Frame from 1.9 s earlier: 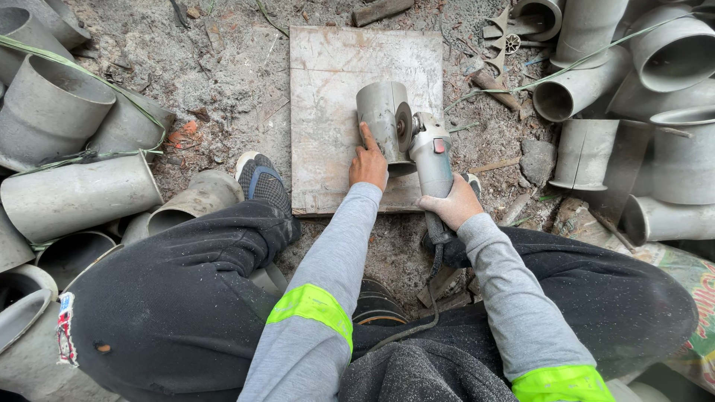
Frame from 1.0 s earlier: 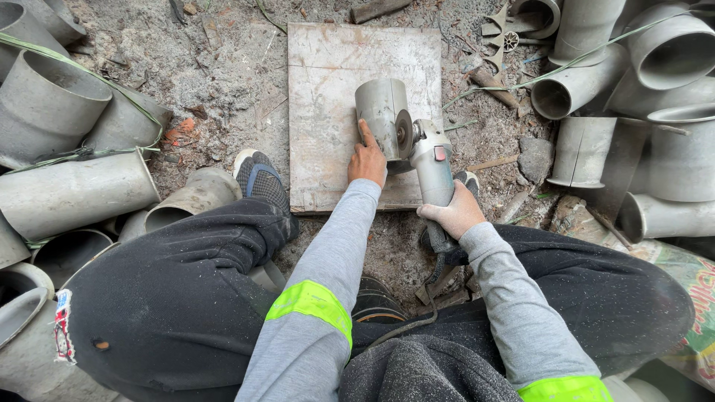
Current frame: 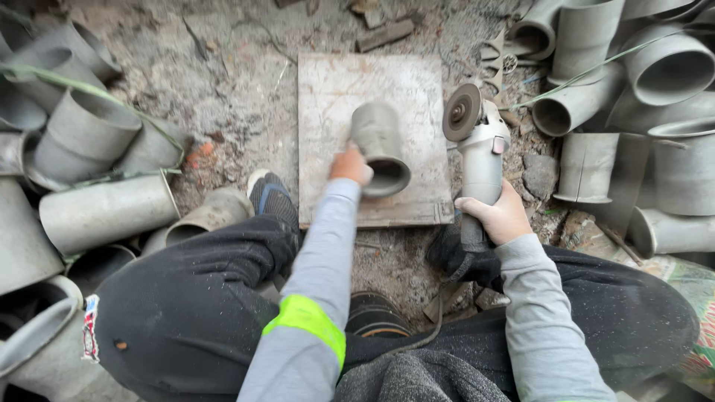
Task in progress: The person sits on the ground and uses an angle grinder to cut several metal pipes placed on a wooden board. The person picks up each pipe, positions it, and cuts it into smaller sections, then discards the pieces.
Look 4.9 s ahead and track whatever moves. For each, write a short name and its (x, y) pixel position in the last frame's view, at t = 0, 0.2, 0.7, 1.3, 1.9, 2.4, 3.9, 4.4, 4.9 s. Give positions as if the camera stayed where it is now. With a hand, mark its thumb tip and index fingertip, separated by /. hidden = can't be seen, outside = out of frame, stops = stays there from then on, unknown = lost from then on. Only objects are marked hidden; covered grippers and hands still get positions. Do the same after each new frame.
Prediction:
angle grinder: (480, 162) (485, 171) (479, 157) (476, 149) (484, 146) (487, 148) (435, 143) (415, 118) (407, 114)
short grey flanged pipe: (379, 147) (329, 166) hidden hidden hidden hidden hidden hidden hidden
short grey flanged pipe: (108, 212) (108, 212) (108, 212) (108, 212) (337, 175) (404, 148) (377, 151) (371, 142) (366, 139)
left hand: (360, 167)/(354, 149) (312, 148)/(312, 145) (334, 32)/(340, 11) (244, 207)/(242, 204) (316, 137)/(317, 130) (391, 139)/(382, 113) (361, 185)/(343, 152) stops
right hand: (461, 201)/(473, 187) (464, 207)/(475, 194) (463, 194)/(470, 181) (457, 185)/(465, 176) (464, 183)/(470, 172) (468, 179)/(474, 170) (420, 184)/(433, 165) (405, 152)/(417, 138) (398, 147)/(413, 135)

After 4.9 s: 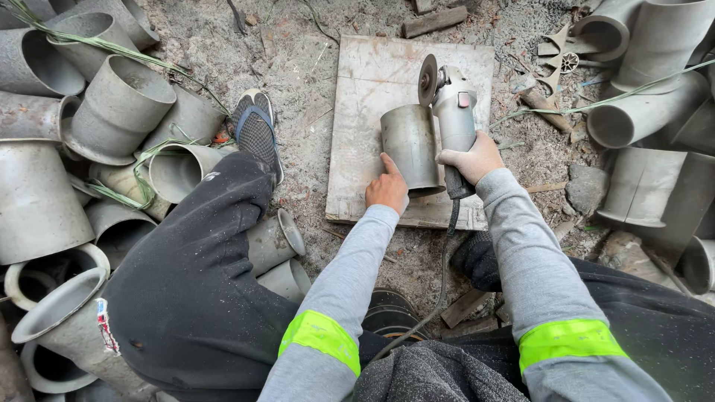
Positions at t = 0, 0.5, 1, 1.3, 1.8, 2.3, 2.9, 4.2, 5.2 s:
angle grinder: (455, 123) (451, 123) (453, 122) (453, 124) (453, 127) (453, 132) (455, 140) (458, 162) (458, 175)
right hand: (441, 158)/(457, 145) (439, 159)/(461, 143) (440, 159)/(461, 143) (440, 162)/(463, 146) (439, 165)/(462, 148) (440, 170)/(462, 152) (440, 179)/(459, 163) (443, 202)/(460, 184) (445, 215)/(464, 194)

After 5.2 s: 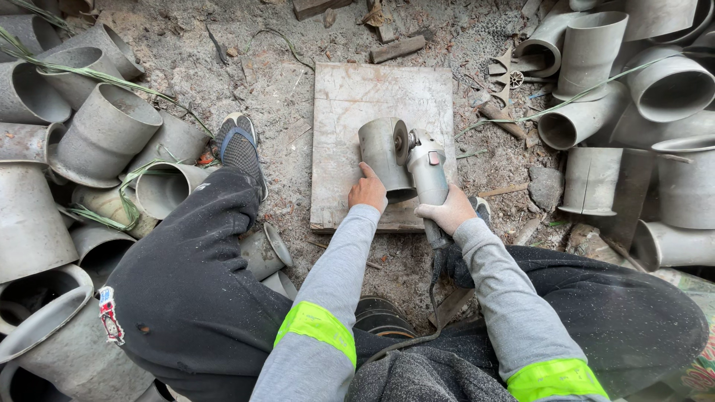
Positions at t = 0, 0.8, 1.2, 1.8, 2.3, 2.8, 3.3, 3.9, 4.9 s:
angle grinder: (428, 174) (431, 183) (432, 188) (434, 195) (435, 198) (442, 196) (494, 174) (504, 176) (478, 169)
short grey flanged pipe: (385, 157) (385, 156) (385, 155) (386, 155) (387, 155) (387, 155) (333, 185) hidden hidden
left hand: (377, 193)/(357, 162) (377, 190)/(358, 162) (378, 191)/(357, 162) (378, 190)/(358, 162) (379, 192)/(359, 162) (376, 188)/(358, 160) (321, 162)/(318, 156) (392, 58)/(389, 46) (179, 154)/(164, 156)
right hand: (420, 210)/(435, 192) (421, 222)/(440, 198) (423, 228)/(443, 205) (424, 236)/(443, 214) (425, 238)/(445, 214) (430, 232)/(443, 209) (476, 207)/(482, 199) (485, 205)/(495, 196) (461, 201)/(467, 190)

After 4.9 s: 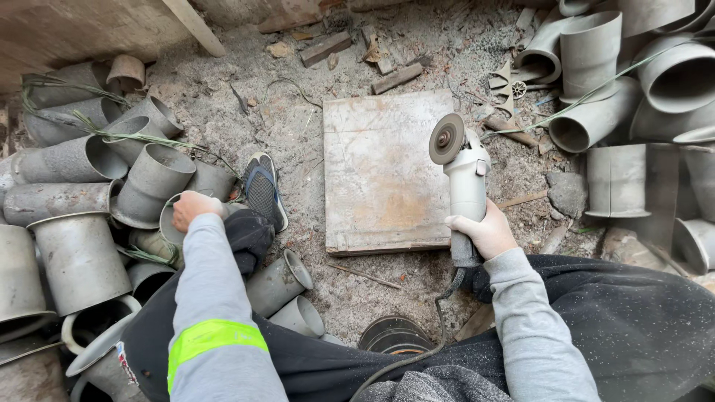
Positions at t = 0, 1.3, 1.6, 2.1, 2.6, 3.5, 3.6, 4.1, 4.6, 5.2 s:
angle grinder: (466, 184) (475, 184) (474, 184) (472, 181) (444, 191) (385, 213) (388, 213) (439, 190) (469, 175) (478, 174)
short grey flanged pipe: (192, 219) (372, 210) (366, 202) (329, 202) (324, 203) (320, 214) (319, 213) (321, 194) (324, 127) (375, 193)
green twine: (179, 145) (238, 152) (245, 156) (226, 162) (221, 157) (221, 157) (221, 157) (220, 160) (244, 158) (244, 158)
left hand: (205, 198)/(194, 201) (369, 174)/(365, 151) (370, 250)/(385, 224) (293, 196)/(289, 175) (336, 193)/(325, 176) (329, 188)/(329, 190) (324, 184)/(325, 185) (287, 169)/(257, 174) (332, 150)/(326, 157) (401, 257)/(387, 239)
right hand: (451, 218)/(460, 205) (456, 216)/(466, 204) (455, 215)/(465, 203) (454, 217)/(462, 206) (429, 227)/(440, 209) (379, 247)/(394, 226) (380, 246)/(395, 225) (424, 225)/(435, 212) (449, 208)/(460, 197) (457, 207)/(468, 196)

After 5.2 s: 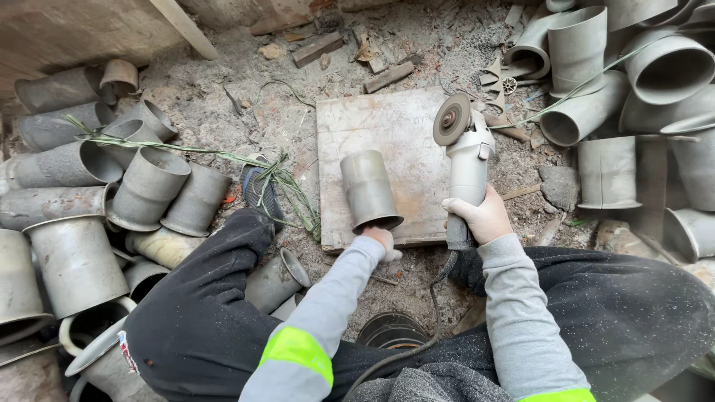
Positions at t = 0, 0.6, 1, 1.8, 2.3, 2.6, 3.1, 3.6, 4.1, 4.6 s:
angle grinder: (468, 168) (446, 180) (433, 183) (414, 162) (415, 153) stops
short grey flanged pipe: (370, 191) (379, 188) (381, 189) (383, 180) stops
left hand: (397, 254)/(383, 236) (367, 218)/(351, 197) (369, 216)/(354, 194) (372, 209)/(357, 188) (372, 204)/(358, 187) stops
right hand: (448, 201)/(460, 189) (429, 216)/(447, 199) (420, 218)/(434, 198) (404, 194)/(421, 178) (404, 184)/(421, 170) stops

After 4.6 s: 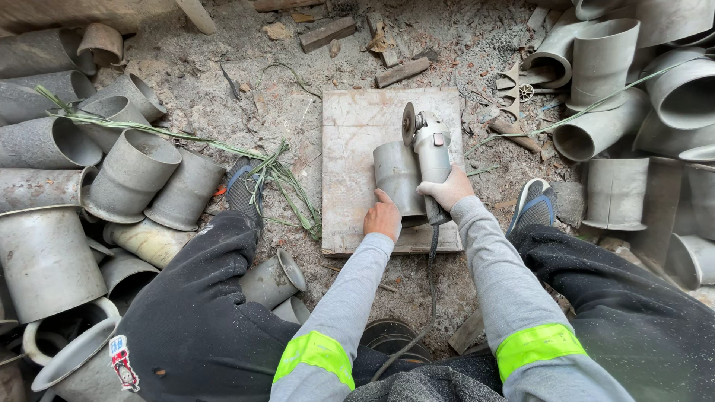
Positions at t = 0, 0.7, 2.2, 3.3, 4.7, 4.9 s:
angle grinder: (432, 157) (434, 160) (435, 171) (438, 185) (441, 202) (441, 204)
right hand: (421, 190)/(439, 174) (423, 193)/(441, 178) (425, 205)/(442, 188) (427, 218)/(443, 199) (430, 236)/(448, 213) (431, 238)/(448, 212)

